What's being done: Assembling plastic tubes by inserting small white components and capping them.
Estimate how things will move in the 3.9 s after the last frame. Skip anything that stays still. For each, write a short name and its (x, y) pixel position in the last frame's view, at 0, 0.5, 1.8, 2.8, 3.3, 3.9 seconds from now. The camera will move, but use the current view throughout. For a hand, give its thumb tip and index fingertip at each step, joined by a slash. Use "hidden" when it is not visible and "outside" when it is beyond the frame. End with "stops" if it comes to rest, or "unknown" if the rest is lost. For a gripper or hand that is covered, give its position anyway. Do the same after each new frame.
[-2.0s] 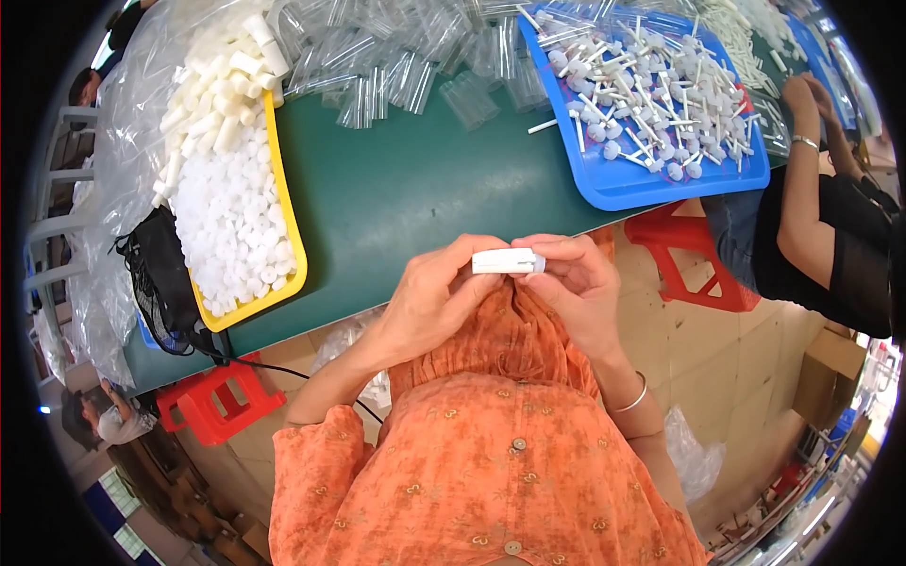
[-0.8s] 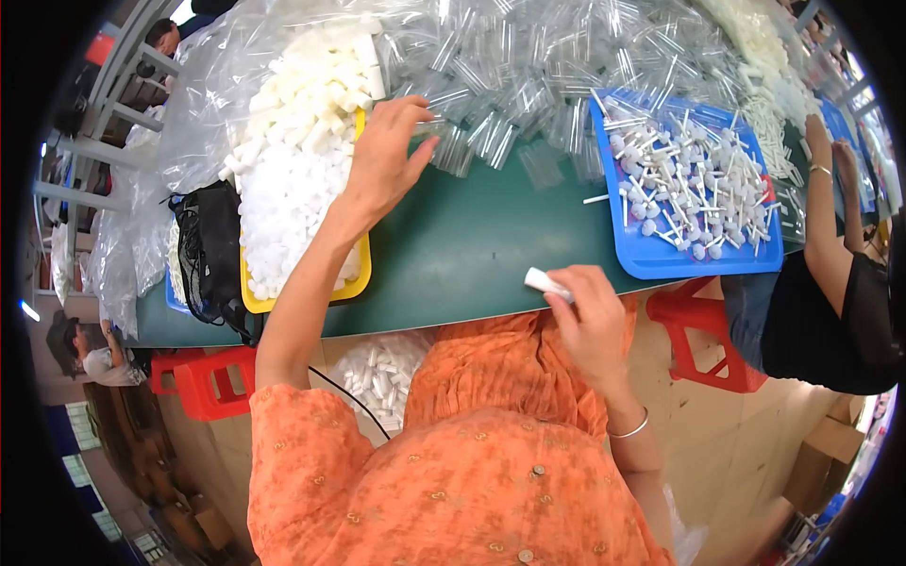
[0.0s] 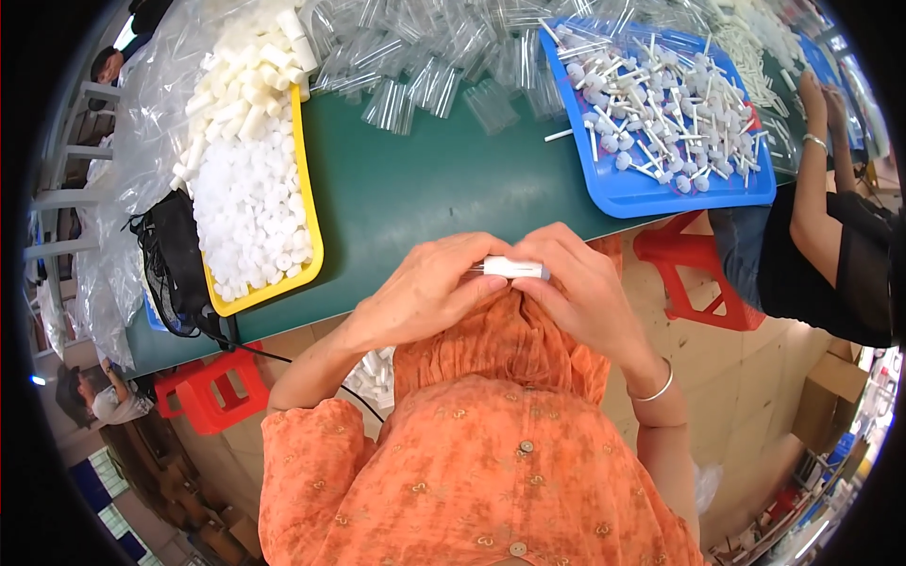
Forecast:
white foam cylinder: (511, 267) (505, 295) (541, 285) (525, 310) (536, 331) hidden
plastic cap with white stem: (545, 272) (520, 292) (535, 264) (519, 280) (543, 300) hidden
clear plastic tube: (484, 267) (499, 298) (541, 286) (525, 311) (535, 332) hidden
left hand: (498, 278)/(507, 253) (501, 291)/(505, 290) (517, 267)/(529, 276) (506, 287)/(526, 285) (529, 304)/(543, 313) (370, 358)/(369, 352)
right hand: (524, 276)/(517, 254) (525, 299)/(522, 287) (551, 269)/(533, 284) (529, 334)/(533, 275) (530, 345)/(546, 290) (634, 168)/(638, 146)

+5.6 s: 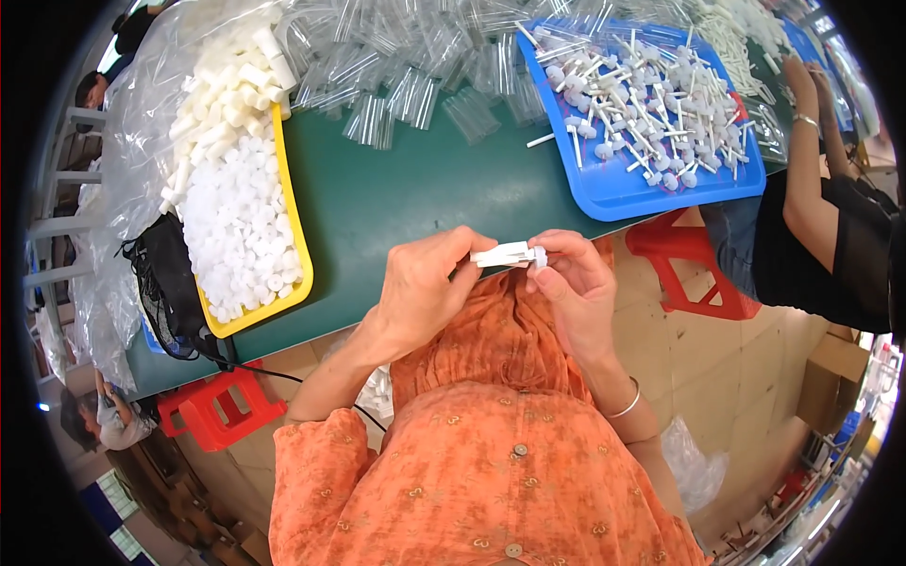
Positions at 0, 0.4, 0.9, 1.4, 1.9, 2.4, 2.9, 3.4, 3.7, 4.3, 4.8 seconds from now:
white foam cylinder: (500, 255) (497, 264) (487, 259) (485, 248) (528, 246) (520, 274) (506, 292) (500, 315) (508, 302) (530, 292) (523, 297)
plastic cap with white stem: (537, 258) (531, 265) (514, 265) (537, 261) (561, 256) (542, 273) (524, 290) (513, 313) (516, 280) (524, 268) (517, 271)
clear plastic tube: hidden hidden hidden hidden (406, 174) (475, 278) (493, 293) (495, 318) (507, 305) (530, 294) (523, 299)
left hand: (473, 257)/(484, 248) (488, 272)/(497, 251) (476, 260)/(494, 248) (454, 223)/(461, 177) (427, 177)/(406, 161) (490, 289)/(500, 256) (506, 297)/(512, 291) (499, 316)/(495, 313) (505, 288)/(514, 294) (518, 275)/(539, 268) (505, 276)/(528, 274)
right hand: (536, 271)/(540, 241) (528, 279)/(533, 255) (514, 278)/(518, 255) (504, 262)/(503, 247) (534, 258)/(532, 235) (532, 283)/(521, 262) (526, 303)/(521, 283) (519, 322)/(516, 309) (532, 308)/(527, 292) (542, 277)/(526, 297) (526, 288)/(513, 299)

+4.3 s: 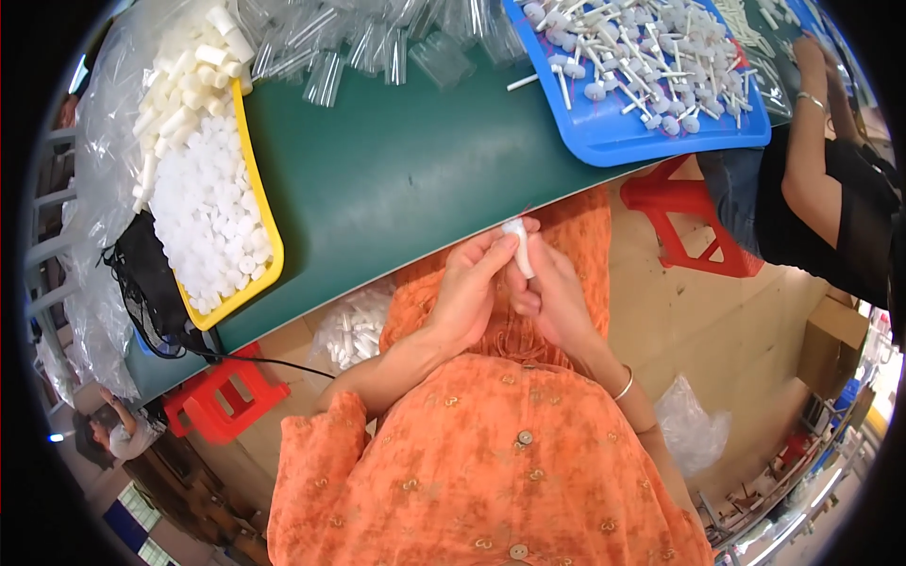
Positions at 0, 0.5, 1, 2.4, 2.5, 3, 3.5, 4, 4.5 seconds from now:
white foam cylinder: (521, 252) (514, 259) (508, 293) hidden hidden hidden hidden hidden hidden
plastic cap with white stem: (514, 226) (506, 230) (506, 260) hidden hidden hidden hidden hidden hidden
clear plastic tube: (521, 255) (514, 260) (508, 294) hidden hidden hidden hidden hidden hidden
white foam cylinder: hidden hidden hidden hidden hidden hidden (393, 160) (495, 217) (479, 233)
plastic cap with white stem: hidden hidden hidden (626, 72) (650, 94) (594, 183) (555, 183) (531, 195) (513, 235)
left hand: (507, 234)/(530, 226) (493, 236)/(518, 232) (491, 266)/(514, 258) (313, 130)/(311, 128) (328, 92)/(312, 94) (217, 80)/(219, 68) (372, 186)/(359, 157) (478, 233)/(479, 204) (469, 247)/(476, 210)
right hand: (534, 235)/(518, 258) (517, 248)/(503, 261) (510, 311)/(515, 250) (629, 77)/(631, 72) (656, 104)/(657, 98) (604, 204)/(595, 160) (561, 183)/(543, 165) (547, 200)/(531, 183) (510, 255)/(514, 222)

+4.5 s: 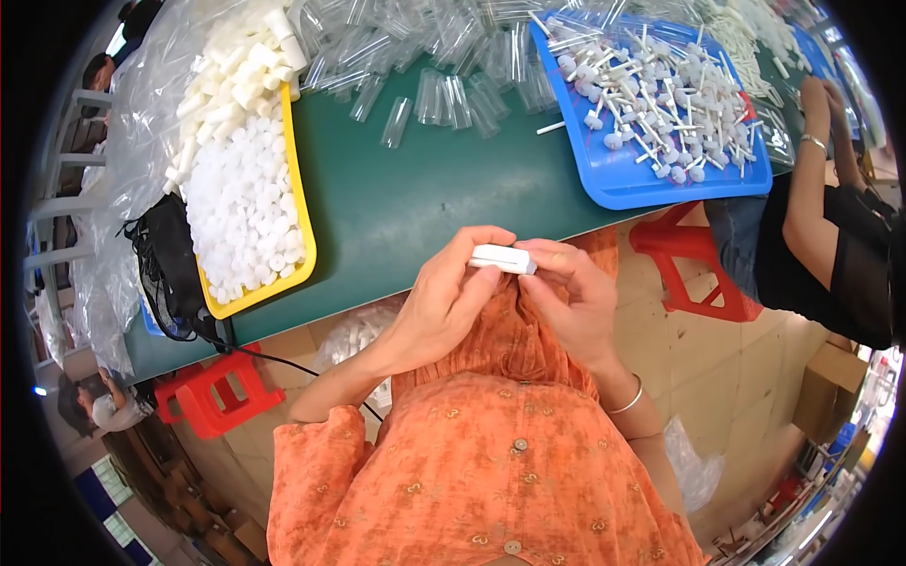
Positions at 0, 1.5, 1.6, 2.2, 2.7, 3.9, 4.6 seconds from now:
white foam cylinder: (500, 259) (506, 263) (506, 268) (505, 320) (525, 282) (524, 313) hidden
plastic cap with white stem: (529, 263) (539, 261) (540, 265) (518, 299) (528, 258) (522, 286) hidden
clear plastic tube: (396, 122) (471, 266) (472, 269) (503, 323) (526, 284) (524, 316) hidden
left hand: (489, 271)/(498, 238) (488, 285)/(493, 268) (486, 284)/(492, 266) (507, 301)/(516, 309) (516, 265)/(535, 273) (512, 285)/(533, 291) (363, 357)/(351, 349)
right hand: (525, 281)/(531, 251) (522, 287)/(522, 256) (525, 290)/(527, 260) (533, 299)/(539, 290) (539, 269)/(515, 286) (526, 333)/(533, 278) (607, 138)/(597, 117)

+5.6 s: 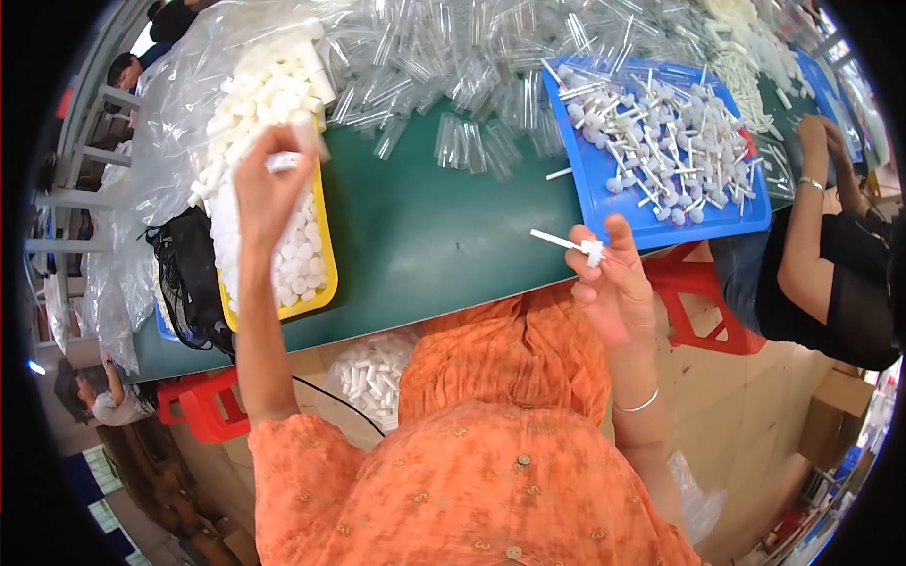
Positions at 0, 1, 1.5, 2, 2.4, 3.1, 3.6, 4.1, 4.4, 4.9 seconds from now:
white foam cylinder: (285, 161) (504, 289) (504, 283) (496, 290) (481, 282) (513, 263) (512, 288) (492, 308) (502, 321) (525, 321)
plastic cap with white stem: (590, 252) (535, 276) (539, 275) (526, 298) (505, 294) hidden hidden (511, 306) (514, 318) (524, 299)
clear plastic tube: (389, 137) (389, 137) (389, 137) (389, 137) (389, 137) (413, 153) (475, 293) (483, 309) (495, 323) (524, 323)
left hand: (317, 156)/(311, 148) (478, 292)/(488, 278) (480, 292)/(492, 270) (479, 293)/(497, 280) (474, 278)/(489, 265) (410, 170)/(397, 158) (489, 306)/(502, 276) (493, 309)/(499, 307) (498, 318)/(499, 317) (523, 304)/(532, 310)
right hand: (610, 260)/(614, 212) (538, 287)/(530, 260) (540, 287)/(540, 259) (529, 306)/(524, 294) (503, 309)/(507, 269) (522, 273)/(515, 256) (525, 298)/(515, 281) (519, 317)/(516, 298) (517, 321)/(515, 306) (529, 327)/(512, 317)

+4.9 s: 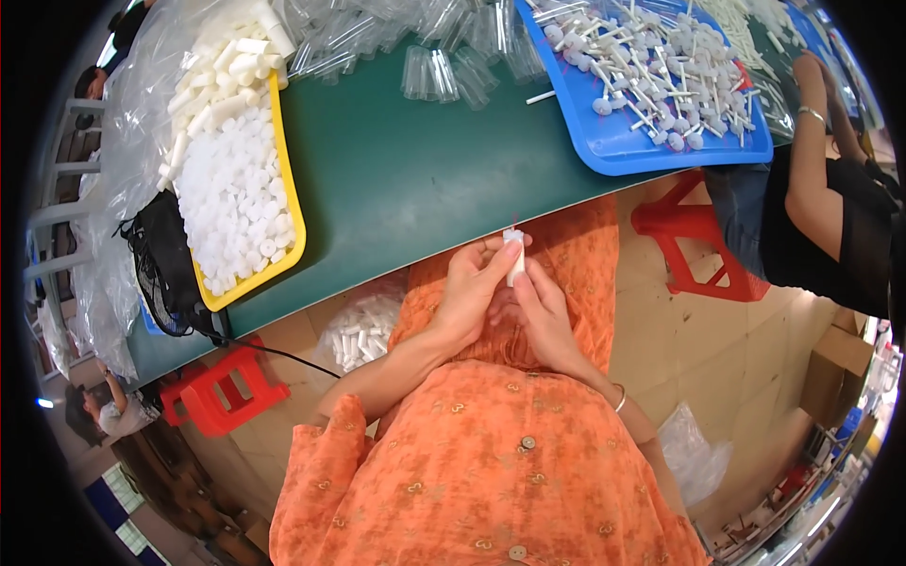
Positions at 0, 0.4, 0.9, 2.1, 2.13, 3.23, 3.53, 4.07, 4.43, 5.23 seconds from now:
white foam cylinder: hidden hidden hidden hidden hidden (321, 118) (494, 220) (497, 222) (483, 229) (490, 190)
plastic cap with white stem: hidden hidden hidden hidden hidden (562, 185) (514, 202) (525, 219) (513, 226) (522, 200)
left hand: (511, 243)/(523, 250) (508, 232)/(535, 238) (510, 232)/(536, 232) (365, 342)/(358, 335) (357, 346)/(348, 337) (314, 130)/(321, 118) (483, 223)/(496, 227) (467, 235)/(488, 209) (484, 246)/(487, 203) (418, 74)/(399, 72)
right hand: (521, 268)/(501, 259) (541, 239)/(523, 266) (540, 234)/(522, 259) (619, 126)/(600, 103) (618, 120)/(596, 98) (572, 181)/(545, 163) (526, 200)/(505, 182) (534, 221)/(519, 204) (514, 238)/(520, 214) (501, 203)/(498, 181)

